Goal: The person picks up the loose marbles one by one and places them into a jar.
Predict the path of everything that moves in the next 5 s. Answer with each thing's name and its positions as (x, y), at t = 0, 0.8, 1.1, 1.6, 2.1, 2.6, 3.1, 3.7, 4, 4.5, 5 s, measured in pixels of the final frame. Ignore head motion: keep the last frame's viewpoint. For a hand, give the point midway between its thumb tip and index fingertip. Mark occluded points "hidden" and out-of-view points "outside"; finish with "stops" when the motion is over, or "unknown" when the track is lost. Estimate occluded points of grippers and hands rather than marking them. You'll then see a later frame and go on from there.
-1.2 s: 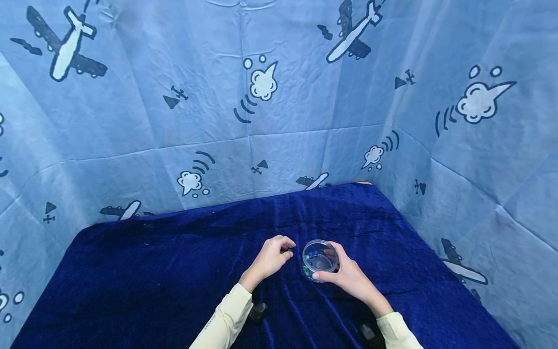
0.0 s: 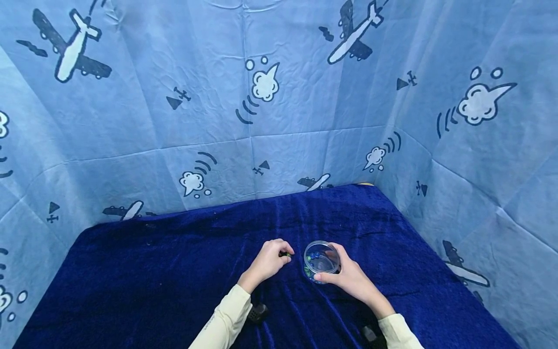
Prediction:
small glass marble: (290, 256) (286, 255) (289, 252) (293, 247) (306, 250) (321, 255) (328, 257) hidden hidden hidden hidden
left hand: (303, 256) (297, 255) (300, 251) (304, 246) (317, 249) (331, 253) (338, 256) (341, 257) stops

